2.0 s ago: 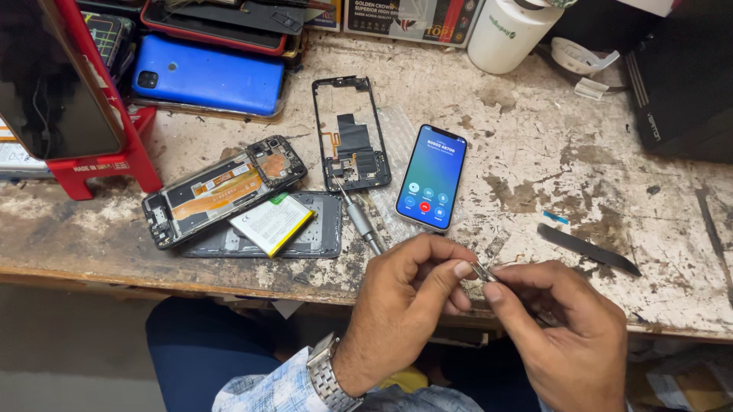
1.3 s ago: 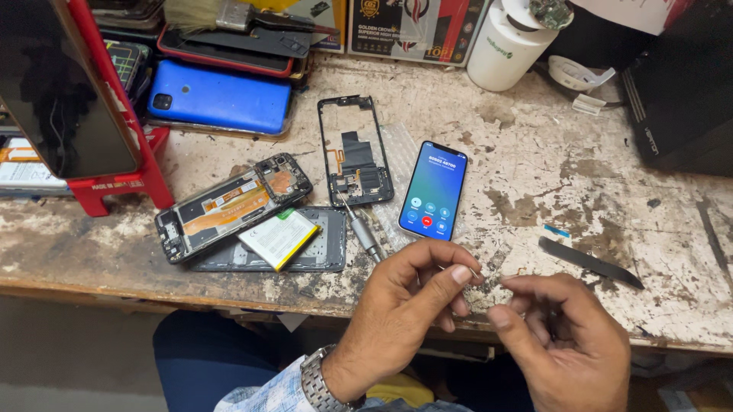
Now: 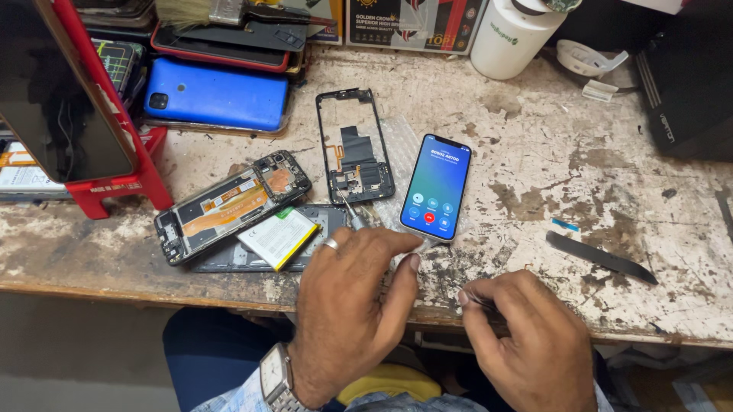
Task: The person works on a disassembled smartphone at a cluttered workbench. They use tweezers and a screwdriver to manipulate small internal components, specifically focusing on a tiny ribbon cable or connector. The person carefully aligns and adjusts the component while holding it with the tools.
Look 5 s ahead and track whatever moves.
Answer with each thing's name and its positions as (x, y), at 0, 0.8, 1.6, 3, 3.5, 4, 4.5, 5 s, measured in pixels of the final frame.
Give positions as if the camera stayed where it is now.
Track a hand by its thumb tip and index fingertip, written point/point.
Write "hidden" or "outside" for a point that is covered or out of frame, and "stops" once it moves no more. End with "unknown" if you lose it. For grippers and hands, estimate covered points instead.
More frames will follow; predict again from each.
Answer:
curved metal tweezers: (486, 306) (650, 336) (713, 318) (503, 250) (606, 238) (656, 229) (689, 245) (673, 248)
white-edged smartphone: (436, 188) (436, 188) (426, 184) (426, 175) stops
left hand: (410, 263)/(410, 242) (489, 265)/(432, 190) (441, 234)/(422, 180) (447, 271)/(442, 244) (447, 269)/(442, 245) (452, 269)/(449, 248) stops
right hand: (468, 302)/(474, 290) (603, 305)/(613, 301) (671, 294)/(679, 294) (488, 257)/(491, 241) (600, 249)/(596, 214) (636, 228)/(645, 216) (678, 246)/(683, 239) (662, 243)/(667, 242)

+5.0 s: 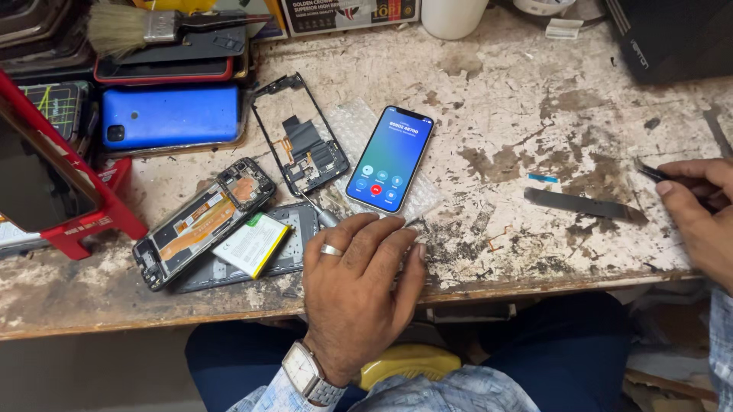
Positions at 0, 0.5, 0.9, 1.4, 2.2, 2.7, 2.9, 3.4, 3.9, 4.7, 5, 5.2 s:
curved metal tweezers: (676, 185) (673, 206) (670, 226) (630, 198) (640, 211) (637, 208) (635, 208) (636, 209) (636, 209) (636, 205) (637, 206) (618, 211)
left hand: (419, 254)/(409, 232) (414, 253)/(406, 232) (412, 256)/(405, 239) (410, 255)/(398, 239) (416, 212)/(379, 145) (365, 211)/(374, 173) (358, 211)/(372, 174) (355, 205)/(371, 172) (358, 201)/(373, 171) (416, 174)/(385, 149) (427, 176)/(382, 149) (406, 152)/(381, 129)

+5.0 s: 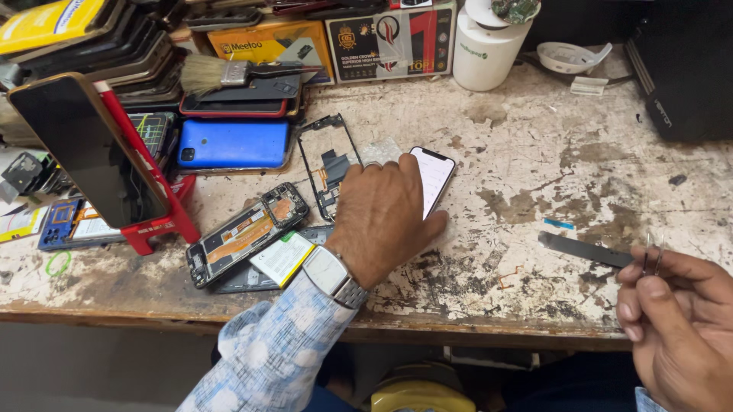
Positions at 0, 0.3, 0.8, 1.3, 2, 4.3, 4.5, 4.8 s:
curved metal tweezers: (651, 263) (639, 268) (641, 269) (642, 269) (638, 274) (512, 269) (506, 256) (511, 254)
left hand: (440, 217)/(401, 191) (423, 195)/(402, 173) (421, 191)/(401, 167) (407, 187)/(394, 167) (443, 284)/(433, 265) (517, 284)/(503, 274) (505, 268)/(488, 266) (507, 268)/(492, 261)
right hand: (651, 279)/(651, 267) (645, 284)/(645, 269) (606, 250)/(604, 243) (643, 281)/(640, 273) (633, 287)/(651, 279) unknown

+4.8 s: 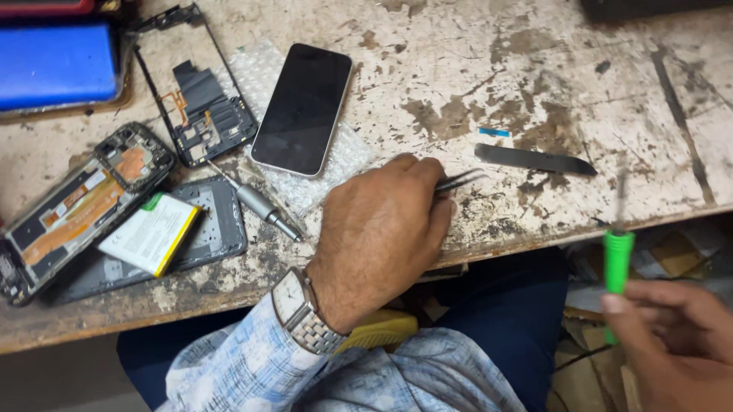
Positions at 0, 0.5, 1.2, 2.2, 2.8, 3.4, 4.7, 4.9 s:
curved metal tweezers: (449, 183) (402, 169) (367, 200) (376, 285) (377, 286) (379, 294) (471, 228) (495, 224)
green-handled screwdriver: (617, 252) (500, 211) (454, 216) (430, 234) (393, 235) (402, 243) (380, 200) (398, 183)
tiny orange ribbon cable: hidden hidden hidden hidden hidden hidden (431, 197) (460, 191)
left hand: (444, 203)/(424, 195) (408, 193)/(380, 193) (371, 222)/(351, 209) (389, 292)/(384, 268) (387, 303)/(380, 280) (396, 306)/(379, 280) (369, 248)/(392, 222) (387, 228)/(406, 218)
right hand: (614, 300)/(628, 292) (514, 261)/(526, 249) (472, 260)/(487, 249) (447, 294)/(453, 275) (423, 333)/(434, 305) (433, 326)/(414, 269) (454, 192)/(458, 182) (484, 193)/(495, 185)

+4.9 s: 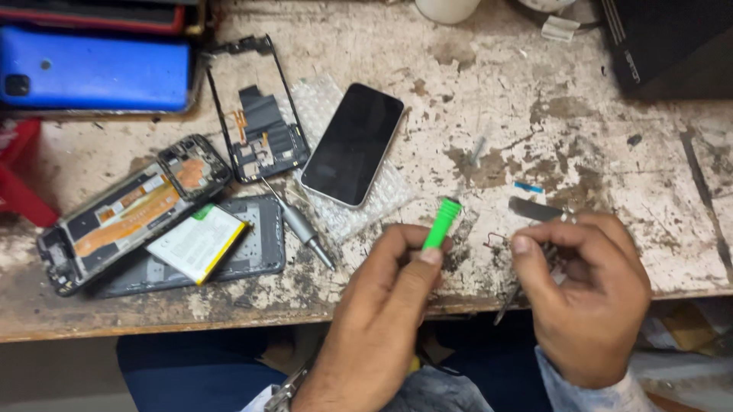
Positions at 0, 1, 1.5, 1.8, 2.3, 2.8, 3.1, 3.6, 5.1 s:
curved metal tweezers: (529, 272) (556, 246) (548, 265) (547, 266) (547, 239) (526, 216) (529, 218) (556, 198) (546, 237)
green-handled screwdriver: (443, 222) (467, 220) (451, 236) (452, 237) (451, 237) (449, 232) (448, 232) (453, 231) (456, 240)
tiny orange ribbon cable: (498, 237) (497, 211) (493, 235) (495, 237) (495, 213) (480, 193) (482, 194) (512, 224) (512, 224)
left hand: (431, 263)/(445, 256) (473, 223)/(451, 240) (460, 258)/(432, 250) (464, 271)/(434, 254) (462, 281)/(458, 246) (455, 282)/(457, 243) (453, 276)/(458, 236) (460, 269)/(454, 240) (461, 273)/(464, 184)
right hand: (520, 242)/(531, 235) (522, 221)/(539, 224) (519, 237)/(532, 239) (518, 241)/(532, 240) (520, 213)/(532, 219) (504, 192)/(514, 195) (507, 191)/(517, 192) (522, 193)/(524, 185) (501, 238)/(511, 217)

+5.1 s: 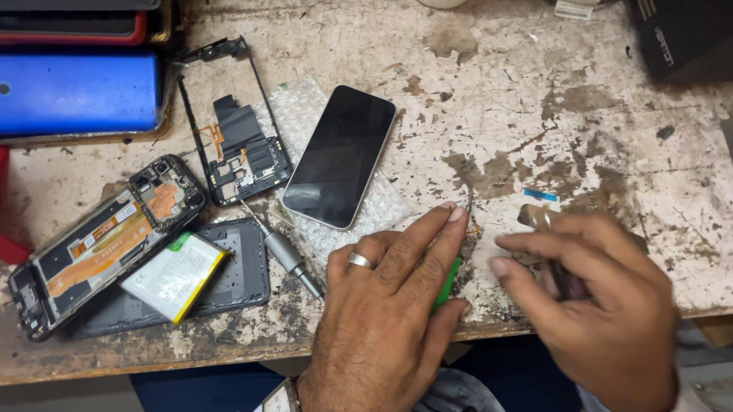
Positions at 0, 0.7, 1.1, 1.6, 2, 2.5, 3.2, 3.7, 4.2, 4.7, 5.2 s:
curved metal tweezers: (554, 269) (530, 246) (571, 255) (548, 261) (536, 245) (530, 241) (535, 241) (529, 237) (571, 254) (617, 265) (594, 269)
green-handled screwdriver: (450, 278) (457, 218) (449, 270) (453, 270) (459, 249) (457, 211) (455, 201) (424, 212) (424, 212) (483, 219) (475, 279)
tiny orange ribbon cable: (476, 230) (469, 219) (472, 219) (475, 218) (478, 218) (476, 217) (473, 222) (472, 215) hidden hidden hidden
left hand: (457, 312)/(457, 217) (451, 306)/(464, 229) (457, 308)/(453, 222) (463, 312)/(460, 221) (460, 310)/(467, 218) (459, 308)/(463, 230) (455, 310)/(460, 226) (447, 304)/(468, 237) (456, 311)/(465, 230) (468, 316)/(483, 243) (481, 314)/(485, 221)
right hand: (504, 268)/(515, 245) (485, 236)/(495, 209) (513, 248)/(528, 221) (492, 258)/(507, 233) (495, 235)/(505, 210) (489, 225)/(501, 202) (488, 244)/(489, 217) (490, 219)/(499, 211) (520, 244)/(537, 215) (568, 245)/(585, 221) (542, 248)/(550, 222)

